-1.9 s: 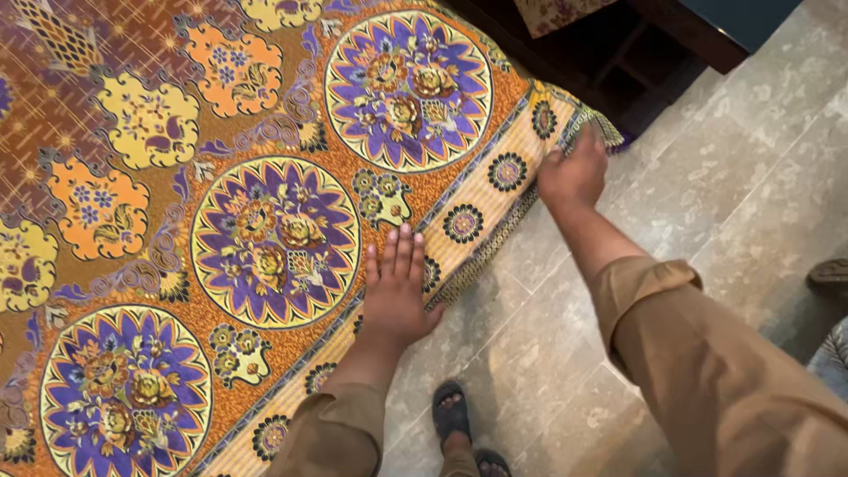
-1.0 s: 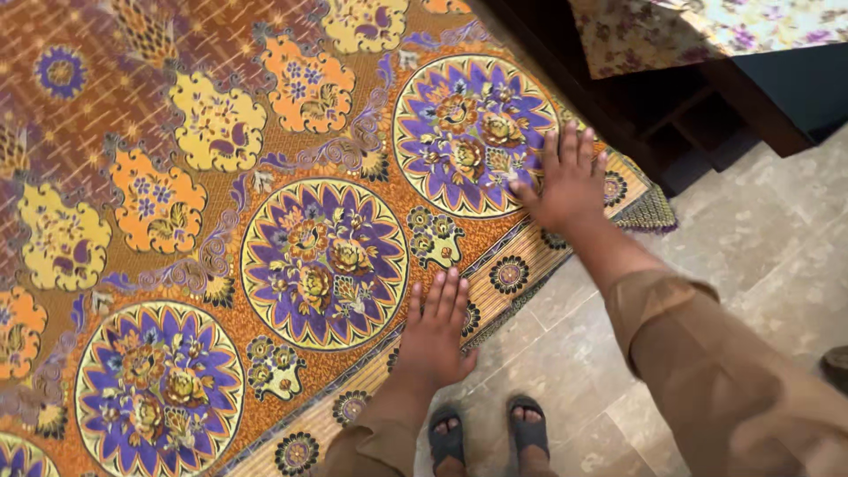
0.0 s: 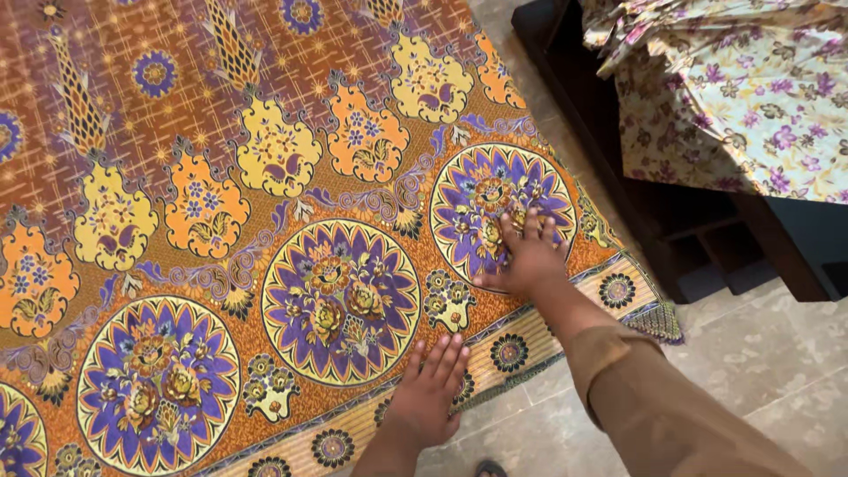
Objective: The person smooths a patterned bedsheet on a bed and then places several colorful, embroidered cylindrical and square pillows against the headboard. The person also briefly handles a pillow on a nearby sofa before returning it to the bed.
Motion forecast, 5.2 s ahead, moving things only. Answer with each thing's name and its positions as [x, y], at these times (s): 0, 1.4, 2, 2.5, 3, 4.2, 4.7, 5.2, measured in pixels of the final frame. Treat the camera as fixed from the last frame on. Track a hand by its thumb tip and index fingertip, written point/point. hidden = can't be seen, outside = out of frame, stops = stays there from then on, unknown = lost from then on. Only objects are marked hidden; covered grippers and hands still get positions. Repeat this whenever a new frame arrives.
orange and purple patterned bedsheet: [285, 225] [235, 315] [166, 337] [152, 332] [122, 371] outside outside outside
left hand: [456, 413]/[461, 346] [269, 414]/[207, 374] [129, 426]/[71, 382] [159, 459]/[83, 425] [134, 442]/[57, 408] outside outside outside
right hand: [474, 287]/[505, 215] [365, 361]/[374, 307] [279, 373]/[261, 308] [240, 452]/[210, 380] [155, 471]/[123, 393] outside/[129, 435] outside outside

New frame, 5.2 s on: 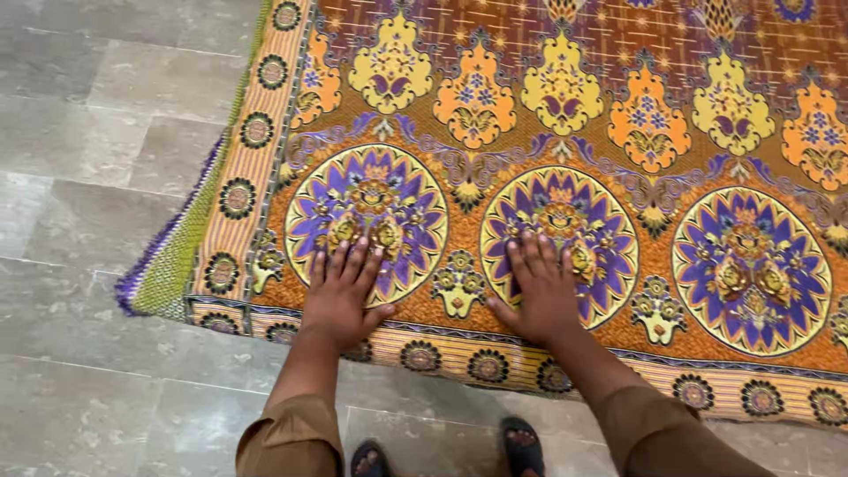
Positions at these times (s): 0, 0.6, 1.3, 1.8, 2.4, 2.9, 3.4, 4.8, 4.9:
orange and purple patterned bedsheet: [530, 192] [494, 193] [475, 175] [450, 166] [437, 163] [417, 159] [424, 126] [415, 40] [418, 36]
left hand: [393, 308]/[376, 250] [323, 279]/[276, 233] [287, 254]/[231, 224] [323, 261]/[268, 206] [316, 252]/[260, 198] [298, 277]/[277, 223] [290, 226]/[274, 163] [321, 66]/[345, 42] [323, 71]/[349, 50]
right hand: [491, 300]/[514, 242] [392, 306]/[410, 239] [393, 313]/[399, 245] [387, 307]/[391, 237] [383, 246]/[423, 197] [271, 222]/[312, 191] [318, 198]/[347, 162] [313, 93]/[373, 52] [315, 92]/[372, 53]

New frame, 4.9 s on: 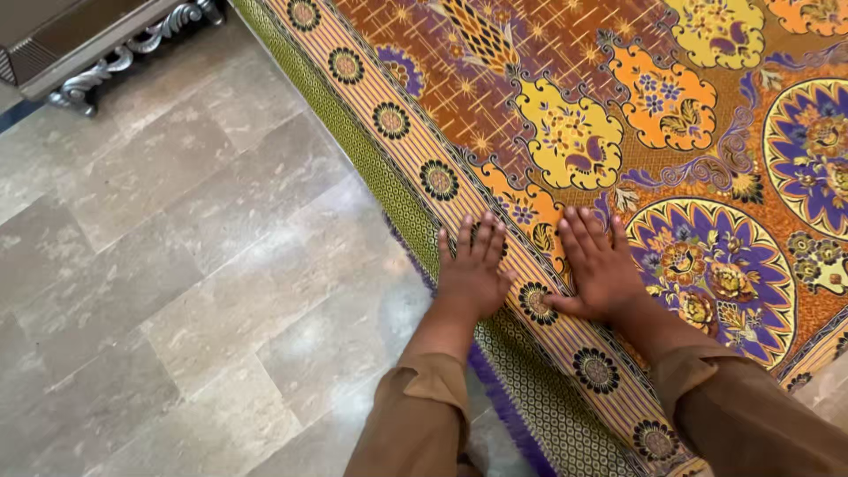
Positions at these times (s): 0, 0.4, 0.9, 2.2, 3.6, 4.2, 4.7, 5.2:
orange and purple patterned bedsheet: [610, 172] [601, 127] [569, 26] outside outside outside outside outside
left hand: [513, 270]/[499, 224] [499, 266]/[491, 221] [448, 80]/[441, 37] outside outside outside outside outside
right hand: [542, 299]/[566, 221] [536, 295]/[567, 216] [481, 83]/[536, 29] outside outside outside outside outside

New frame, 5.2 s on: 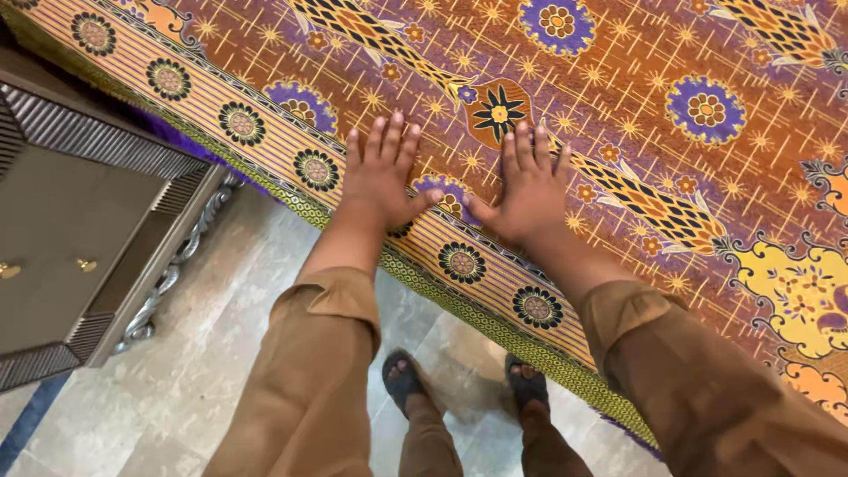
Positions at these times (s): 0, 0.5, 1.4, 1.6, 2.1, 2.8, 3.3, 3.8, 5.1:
orange and purple patterned bedsheet: [543, 152] [484, 129] outside outside outside outside outside outside outside
left hand: [445, 190]/[418, 122] [375, 146]/[354, 89] [341, 27]/outside outside outside outside outside outside outside
right hand: [470, 200]/[514, 132] [409, 131]/[448, 74] [363, 78]/[394, 8] outside [319, 7]/outside outside outside outside [302, 20]/outside

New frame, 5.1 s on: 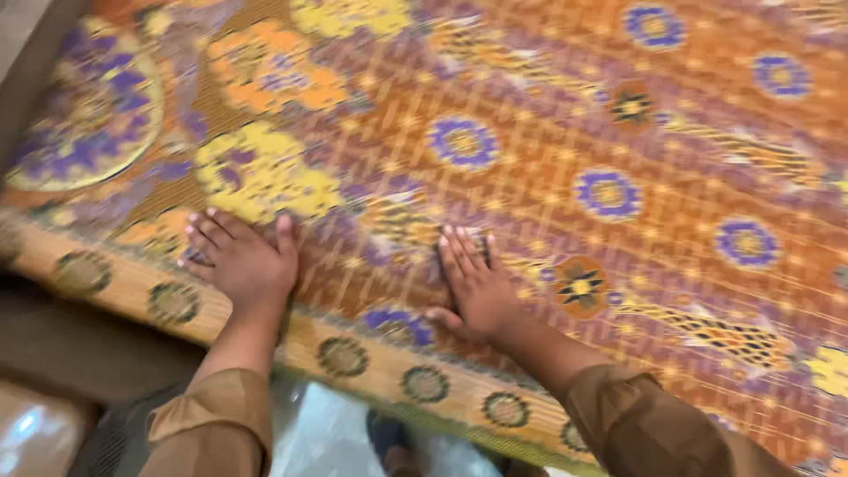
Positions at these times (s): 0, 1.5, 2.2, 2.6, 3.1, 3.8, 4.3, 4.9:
orange and purple patterned bedsheet: [457, 186] outside outside outside outside outside outside outside
left hand: [290, 221]/[213, 212] outside outside outside outside outside outside outside
right hand: [431, 306]/[452, 237] outside outside outside outside outside outside outside

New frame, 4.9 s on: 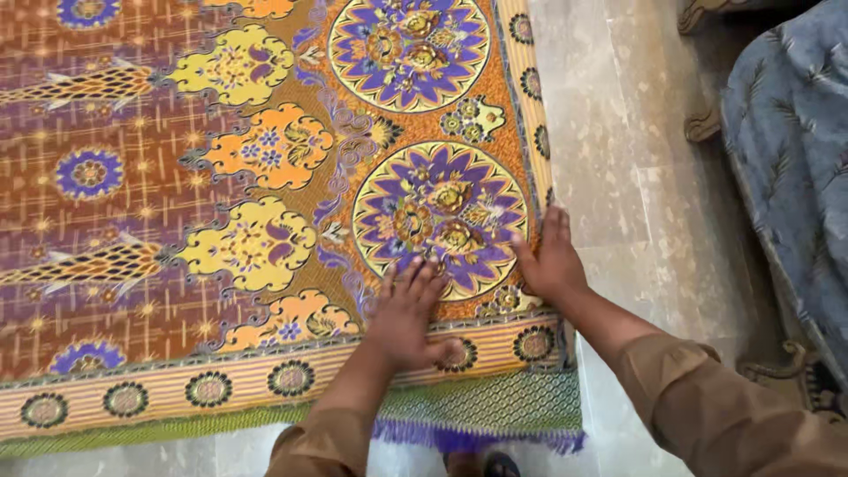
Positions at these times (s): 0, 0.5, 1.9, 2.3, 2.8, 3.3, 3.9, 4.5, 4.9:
orange and purple patterned bedsheet: [272, 219] [332, 186] [323, 67] [315, 37] [304, 17] [310, 2] outside [327, 23] [320, 3]
left hand: [463, 345]/[442, 273] [487, 172]/[446, 145] [458, 65]/[428, 36] [438, 13]/outside [443, 8]/outside outside outside outside outside
right hand: [514, 242]/[555, 205] [493, 172]/[490, 124] [473, 85]/[456, 35] [446, 18]/outside outside outside outside outside outside

